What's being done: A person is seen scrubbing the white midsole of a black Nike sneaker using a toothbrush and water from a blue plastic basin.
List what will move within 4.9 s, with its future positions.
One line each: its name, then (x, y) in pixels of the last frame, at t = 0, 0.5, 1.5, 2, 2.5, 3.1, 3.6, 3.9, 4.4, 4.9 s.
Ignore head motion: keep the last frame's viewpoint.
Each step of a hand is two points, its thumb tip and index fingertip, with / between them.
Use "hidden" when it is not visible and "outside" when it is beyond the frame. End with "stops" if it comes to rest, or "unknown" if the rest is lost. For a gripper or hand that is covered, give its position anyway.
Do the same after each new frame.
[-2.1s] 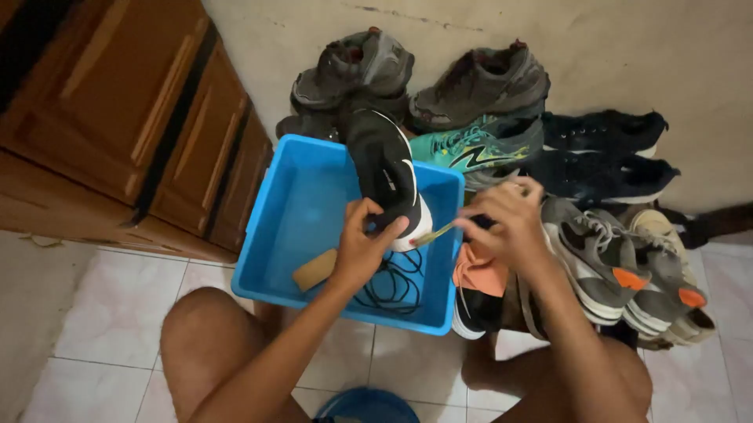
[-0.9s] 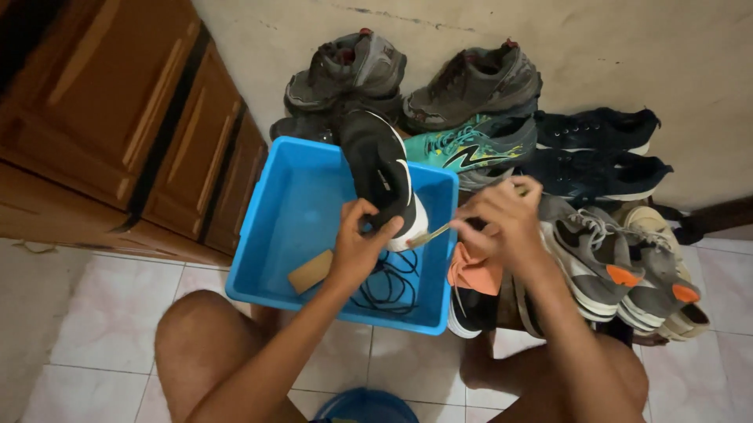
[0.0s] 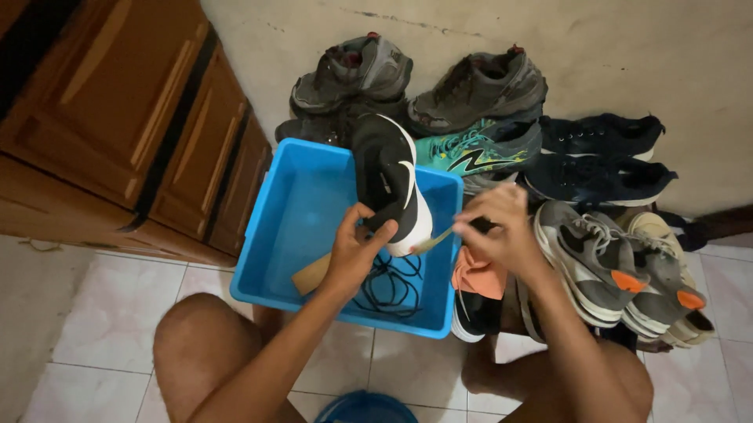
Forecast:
toothbrush: (446, 234) (446, 234) (452, 227) (453, 229) (447, 234) (451, 232) (452, 230) (457, 222) stops
left hand: (397, 222)/(378, 224) (397, 219)/(378, 222) (391, 217)/(376, 219) (383, 216)/(372, 228) (385, 216)/(373, 228) (383, 217)/(372, 230) stops
right hand: (450, 227)/(457, 222) (454, 226)/(459, 221) (462, 218)/(467, 212) (460, 222)/(464, 217) (454, 227)/(458, 223) (459, 225)/(462, 221) (472, 209)/(477, 205) stops

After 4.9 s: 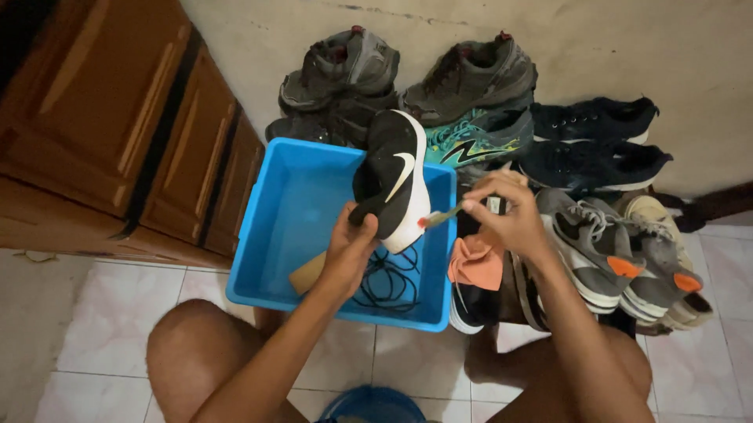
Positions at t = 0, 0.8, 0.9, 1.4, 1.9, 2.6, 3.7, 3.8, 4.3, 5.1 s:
black Nike sneaker with white sole: (393, 179) (396, 182) (395, 184) (392, 187) (391, 190) (394, 190) (407, 218) (397, 235) (367, 265) (372, 302)
toothbrush: (453, 211) (453, 215) (445, 226) (444, 219) (445, 206) (453, 170) (458, 187) (448, 193) (411, 235) (438, 190)
left hand: (371, 209)/(364, 224) (369, 214)/(365, 229) (365, 213)/(363, 229) (357, 220)/(373, 203) (356, 224)/(372, 205) (357, 224)/(374, 214) (320, 170)/(328, 167) (323, 164)/(326, 148) (314, 173)/(333, 180) (401, 206)/(415, 209)
right hand: (462, 204)/(467, 200) (462, 206)/(469, 204) (453, 218)/(458, 216) (451, 213)/(456, 211) (451, 203)/(455, 200) (464, 176)/(466, 177) (439, 233)/(459, 228) (432, 239)/(455, 229) (425, 245)/(418, 223) (473, 203)/(455, 194)

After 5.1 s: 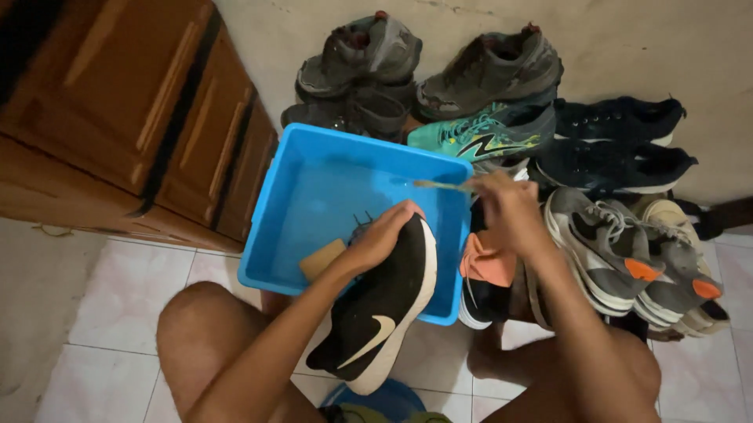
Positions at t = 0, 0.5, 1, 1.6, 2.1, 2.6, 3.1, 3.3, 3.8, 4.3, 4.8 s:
black Nike sneaker with white sole: (380, 300) (388, 285) (384, 282) stops
toothbrush: (449, 186) (467, 195) (466, 201) (461, 203) (461, 205) (461, 208) (460, 219) (459, 223) (456, 229) (460, 221) (465, 215)
left hand: (411, 202)/(426, 205) (437, 187)/(434, 185) (432, 187)/(443, 190) (436, 192)/(441, 192) (430, 197)/(444, 208) (432, 195)/(445, 211) (434, 191)/(443, 195) (432, 194)/(443, 199) (435, 193)/(438, 197) stops
right hand: (485, 200)/(467, 190) (491, 194)/(494, 192) (474, 187)/(484, 194) (470, 191)/(479, 196) (469, 195)/(475, 196) (466, 195)/(476, 199) (468, 204)/(475, 204) (463, 208)/(476, 209) (461, 211)/(476, 211) (465, 207)/(477, 206) (474, 201)/(481, 202)

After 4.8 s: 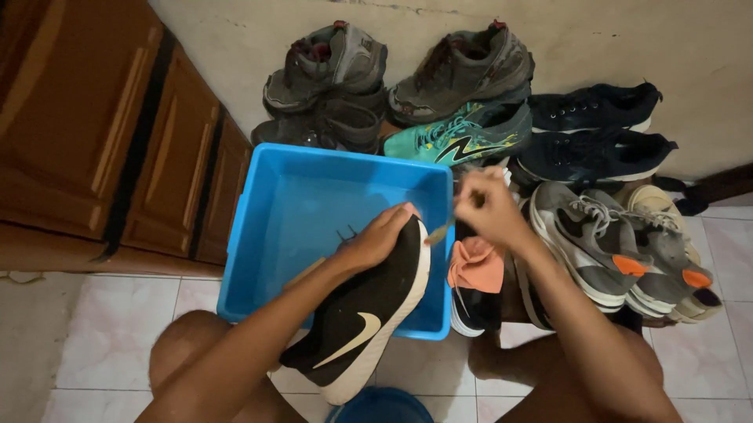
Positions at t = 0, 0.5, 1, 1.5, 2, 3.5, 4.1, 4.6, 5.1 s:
toothbrush: (448, 224) (449, 221) (447, 224) (443, 229) (438, 240) (434, 253) (439, 233) (438, 237) (443, 230)
left hand: (409, 206)/(420, 203) (410, 202)/(418, 198) (410, 197)/(414, 195) (406, 196)/(413, 194) (405, 193)/(409, 190) (408, 192)/(413, 192) (395, 194)/(409, 197) (399, 194)/(410, 196) (402, 196)/(410, 198)
right hand: (457, 209)/(464, 210) (461, 203)/(470, 205) (458, 205)/(470, 206) (454, 208)/(463, 208) (442, 219)/(459, 222) (435, 224)/(455, 228) (448, 200)/(467, 206) (446, 201)/(466, 207) (450, 205)/(470, 210)

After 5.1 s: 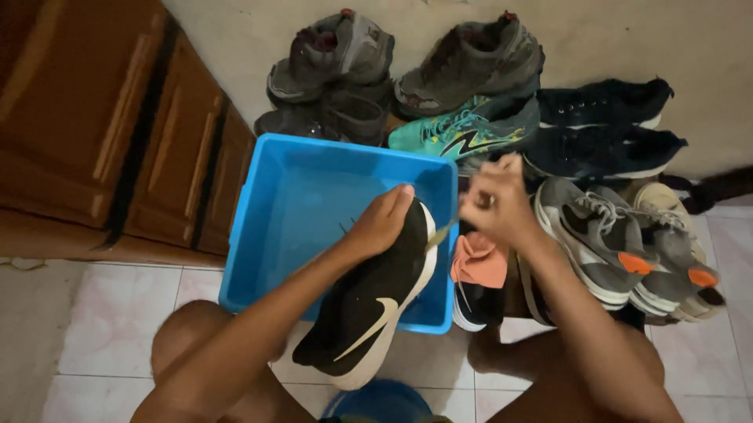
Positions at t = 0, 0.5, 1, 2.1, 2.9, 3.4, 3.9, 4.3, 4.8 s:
black Nike sneaker with white sole: (372, 293) (369, 290) (369, 288) (368, 284) (371, 281) (364, 263) (354, 252) (353, 252) (361, 258)
toothbrush: (451, 224) (445, 235) (440, 242) (441, 235) (439, 238) (452, 176) (415, 224) (423, 207) (436, 180)
left hand: (409, 190)/(417, 192) (405, 186)/(411, 187) (400, 184)/(408, 182) (395, 183)/(397, 177) (390, 177)/(392, 174) (373, 158)/(379, 159) (357, 141)/(362, 144) (380, 150)/(371, 167) (377, 155)/(379, 166)
right hand: (458, 199)/(478, 204) (453, 208)/(471, 216) (444, 212)/(469, 220) (452, 204)/(471, 211) (443, 206)/(466, 218) (475, 171)/(483, 181) (430, 228)/(423, 227) (428, 229)/(426, 232) (467, 197)/(458, 190)

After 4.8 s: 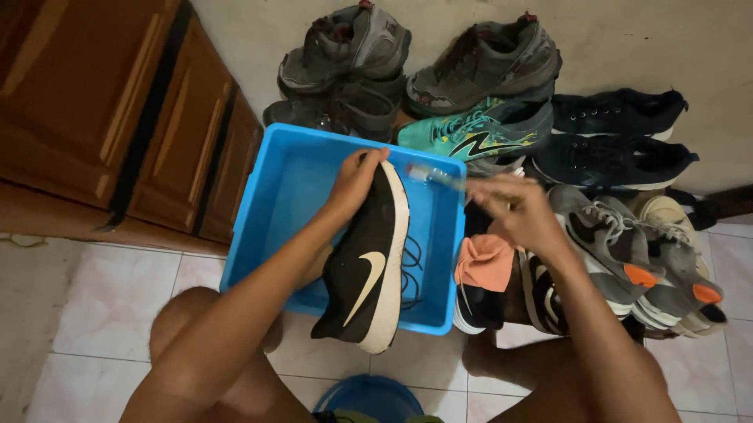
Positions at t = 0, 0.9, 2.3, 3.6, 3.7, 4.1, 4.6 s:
toothbrush: (445, 180) (455, 206) (429, 239) (438, 193) (412, 215) (413, 236) (411, 238)
left hand: (389, 151)/(389, 162) (391, 151)/(391, 162) (398, 168)/(398, 177) (396, 166)/(393, 178) (396, 167)/(393, 181) (395, 168)/(387, 187) (392, 165)/(384, 184)
right hand: (475, 198)/(466, 190) (471, 197)/(476, 200) (441, 222)/(451, 223) (432, 239)/(440, 221) (408, 261)/(421, 239) (404, 258)/(415, 256) (403, 258)/(414, 258)

